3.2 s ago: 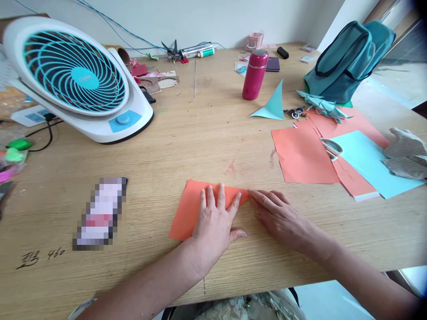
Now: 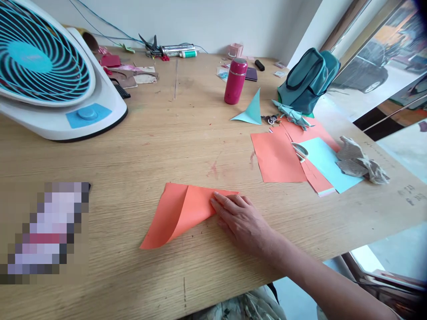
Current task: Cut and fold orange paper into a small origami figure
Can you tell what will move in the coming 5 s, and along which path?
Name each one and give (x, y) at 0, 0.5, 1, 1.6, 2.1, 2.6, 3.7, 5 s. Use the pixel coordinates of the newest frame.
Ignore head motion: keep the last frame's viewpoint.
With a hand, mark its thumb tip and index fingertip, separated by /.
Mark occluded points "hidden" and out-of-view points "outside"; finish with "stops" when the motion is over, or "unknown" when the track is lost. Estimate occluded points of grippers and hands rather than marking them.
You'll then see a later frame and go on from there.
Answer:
right hand: (219, 218)/(210, 202) (219, 220)/(210, 203) (220, 219)/(210, 202) (218, 206)/(209, 203) (215, 211)/(203, 199) (216, 210)/(202, 199) (207, 224)/(204, 198) (233, 220)/(236, 193)

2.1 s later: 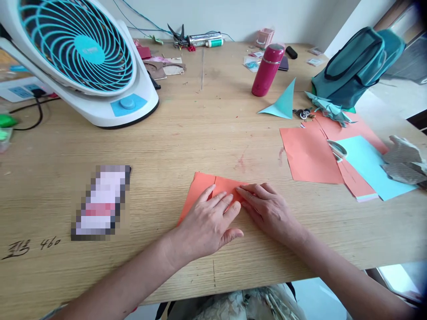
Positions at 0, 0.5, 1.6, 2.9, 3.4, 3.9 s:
folded orange paper: (211, 194) (210, 193) (214, 201) (219, 199) stops
left hand: (247, 235)/(239, 206) (247, 238)/(237, 205) (213, 190)/(226, 189) (218, 195)/(226, 195) (221, 193)/(225, 196) (224, 192)/(226, 197)
right hand: (244, 202)/(233, 189) (244, 201)/(230, 189) (236, 214)/(232, 188) (261, 213)/(266, 186) (227, 271)/(219, 222) (229, 255)/(230, 210)

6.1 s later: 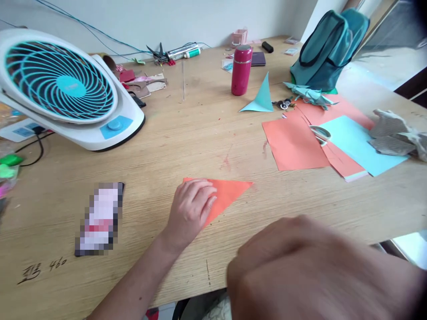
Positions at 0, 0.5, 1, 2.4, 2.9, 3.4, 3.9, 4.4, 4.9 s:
folded orange paper: (213, 197) (211, 198) (207, 200) (210, 198) (211, 196) (210, 205) (214, 196) (223, 167) (219, 203)
left hand: (212, 196)/(216, 193) (193, 187)/(203, 176) (185, 184)/(186, 175) (194, 200)/(185, 184) (194, 198)/(191, 188) (166, 179)/(171, 195) (176, 181)/(173, 170) (197, 167)/(194, 165) (189, 203)/(199, 202)

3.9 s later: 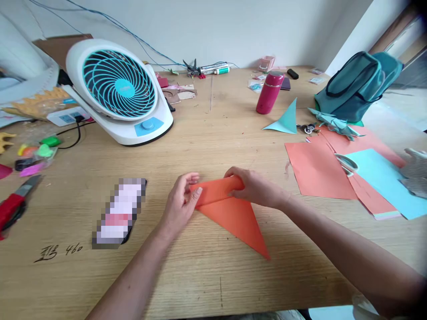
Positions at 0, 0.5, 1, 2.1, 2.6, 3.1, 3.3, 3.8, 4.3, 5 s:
folded orange paper: (234, 209) (250, 182) (243, 218) (239, 216) (242, 199) stops
left hand: (201, 187)/(198, 176) (225, 177)/(220, 175) (217, 213)/(227, 214) (210, 233)/(225, 227) (216, 208)/(214, 211) (221, 205)/(234, 199) (226, 223)/(244, 215) (231, 231)/(244, 215) (231, 233)/(245, 215) (232, 236)/(245, 215)
right hand: (234, 192)/(227, 180) (266, 174)/(255, 155) (282, 209)/(265, 209) (266, 238)/(258, 233) (262, 209)/(268, 218) (255, 200)/(261, 205) (255, 201)/(258, 204) (271, 214)/(260, 202) (275, 234)/(260, 213) (275, 234)/(259, 214)

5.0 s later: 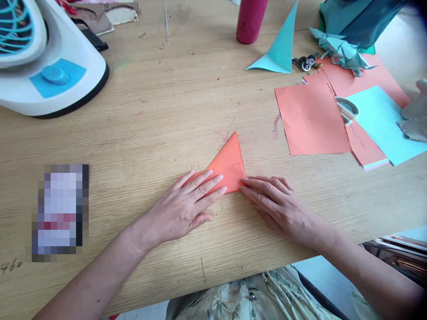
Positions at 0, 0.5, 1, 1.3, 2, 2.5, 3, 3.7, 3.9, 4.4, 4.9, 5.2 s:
left hand: (211, 214)/(225, 190) (211, 216)/(226, 190) (212, 215)/(227, 190) (212, 215)/(227, 191) (213, 216)/(226, 189) (178, 181)/(184, 167) (185, 181)/(190, 171) (185, 177)/(197, 172) (183, 177)/(192, 178) (190, 186)/(193, 182) (192, 190)/(204, 187) (195, 191)/(206, 185)
right hand: (258, 206)/(239, 188) (247, 214)/(235, 194) (240, 214)/(237, 192) (250, 204)/(245, 185) (259, 198)/(245, 185) (260, 202)/(246, 187) (260, 202)/(245, 187) (260, 201)/(241, 188) (260, 200)/(241, 187) (260, 201)/(241, 188) (255, 198)/(240, 189) (250, 192)/(242, 191)

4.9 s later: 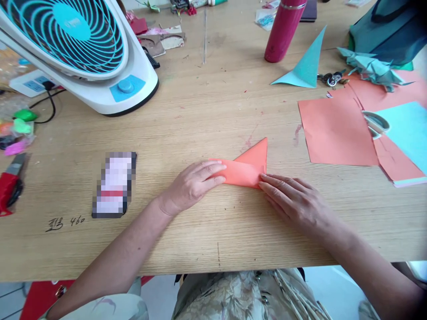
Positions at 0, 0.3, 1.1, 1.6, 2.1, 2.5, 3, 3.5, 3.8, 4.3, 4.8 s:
folded orange paper: (246, 169) (244, 169) (247, 165) (250, 177) (259, 176) (268, 176) (286, 161) (288, 160) (292, 160) (292, 162) (292, 158)
left hand: (215, 182)/(226, 180) (218, 183)/(228, 179) (220, 173)/(230, 169) (231, 186)/(241, 166) (241, 172)/(249, 168) (243, 171)/(247, 167) (249, 161)/(260, 137) (249, 152)/(258, 130) (247, 142)/(258, 129) (248, 148)/(254, 134) (242, 142)/(256, 130)
right hand: (272, 197)/(259, 186) (268, 190)/(260, 189) (264, 189)/(258, 168) (267, 174)/(283, 189) (272, 159)/(264, 164) (284, 149)/(268, 152) (328, 132)/(308, 136) (332, 135)/(313, 136) (336, 140)/(321, 139) (336, 138)/(318, 136) (338, 141)/(323, 139)

